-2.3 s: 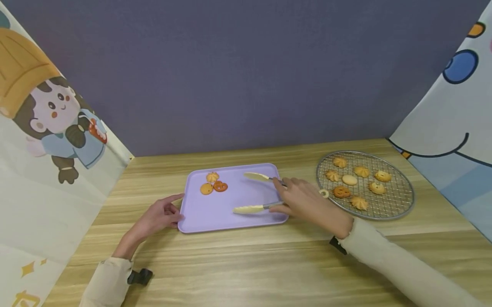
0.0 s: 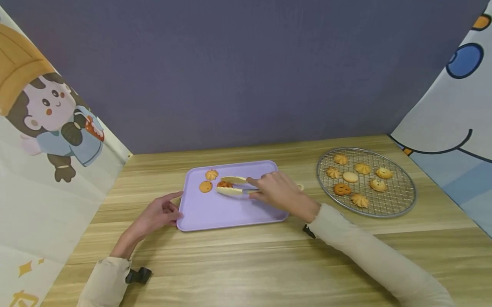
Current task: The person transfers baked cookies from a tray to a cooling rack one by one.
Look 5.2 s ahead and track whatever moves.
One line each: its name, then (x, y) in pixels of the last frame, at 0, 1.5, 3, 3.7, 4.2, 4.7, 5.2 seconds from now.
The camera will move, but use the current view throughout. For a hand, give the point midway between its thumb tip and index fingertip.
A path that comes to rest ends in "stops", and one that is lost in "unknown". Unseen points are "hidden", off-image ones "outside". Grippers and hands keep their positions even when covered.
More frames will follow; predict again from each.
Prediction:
metal tongs with cream tips: (246, 188) (272, 191) (330, 197) (370, 204) (401, 205) (412, 211) (411, 211)
dark brown pretzel-shaped cookie: (224, 185) (245, 187) (298, 186) (337, 186) (366, 186) (377, 192) (378, 195)
right hand: (250, 190) (277, 195) (337, 204) (380, 213) (412, 211) (423, 218) (423, 217)

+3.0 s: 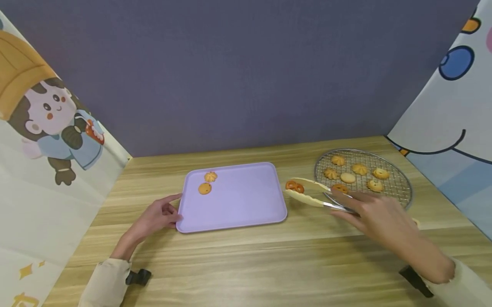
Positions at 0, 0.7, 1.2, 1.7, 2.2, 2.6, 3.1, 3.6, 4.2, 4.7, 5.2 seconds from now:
metal tongs with cream tips: (327, 197) (367, 203) (397, 204) (408, 210) (407, 210) (400, 206) (368, 200) (309, 192) (261, 195) (238, 196) (226, 188)
dark brown pretzel-shaped cookie: (295, 187) (334, 186) (363, 186) (374, 191) (374, 194) (375, 195) stops
right hand: (334, 204) (376, 212) (408, 210) (419, 216) (419, 216) (412, 211) (377, 208) (316, 196) (266, 198) (242, 200) (230, 193)

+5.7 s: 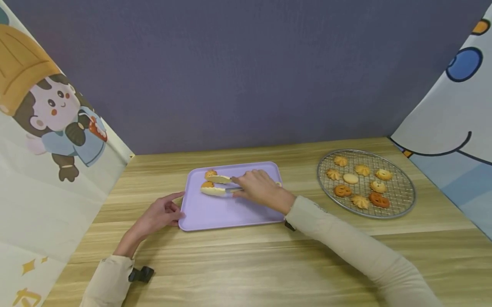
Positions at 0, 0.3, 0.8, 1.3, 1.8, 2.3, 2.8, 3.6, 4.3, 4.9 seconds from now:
metal tongs with cream tips: (230, 187) (237, 181) (251, 178) (265, 177) (284, 174) (314, 169) (350, 161) (380, 164) (380, 164) (374, 164)
round golden chip cookie: (208, 185) (215, 179) (226, 177) (238, 174) (256, 169) (286, 161) (322, 149) (354, 153) stops
right hand: (235, 190) (241, 184) (254, 181) (270, 181) (290, 179) (322, 175) (358, 167) (387, 170) (386, 171) (380, 168)

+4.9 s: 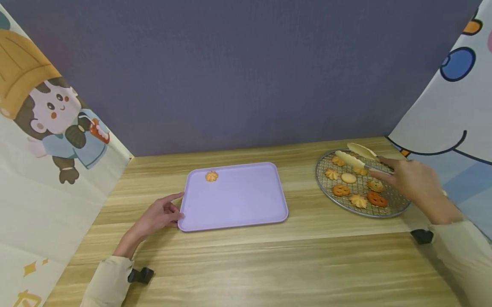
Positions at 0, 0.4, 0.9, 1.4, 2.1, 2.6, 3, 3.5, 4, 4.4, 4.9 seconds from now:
metal tongs with cream tips: (372, 163) (330, 167) (283, 178) (257, 183) (232, 183) (222, 184) (221, 184) (225, 183) (233, 180) (241, 178) (251, 181)
golden swirl cookie: (211, 177) (211, 177) (211, 177) (211, 177) (211, 177) (205, 180) (204, 181) (206, 180) (211, 177) (217, 175) (226, 175)
right hand: (378, 167) (336, 171) (288, 180) (260, 187) (239, 191) (229, 192) (229, 193) (232, 190) (240, 187) (245, 184) (257, 186)

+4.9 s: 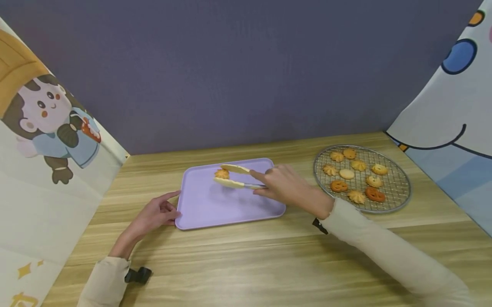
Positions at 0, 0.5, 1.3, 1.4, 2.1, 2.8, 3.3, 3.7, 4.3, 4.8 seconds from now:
metal tongs with cream tips: (248, 179) (266, 178) (312, 174) (321, 174) (369, 168) (392, 166) (394, 168) (393, 165) (357, 170) (336, 206)
golden swirl cookie: (222, 174) (239, 172) (283, 164) (293, 163) (340, 155) (366, 152) (367, 154) (367, 155) stops
right hand: (254, 184) (272, 184) (318, 182) (327, 183) (377, 177) (400, 173) (402, 174) (401, 172) (367, 176) (349, 211)

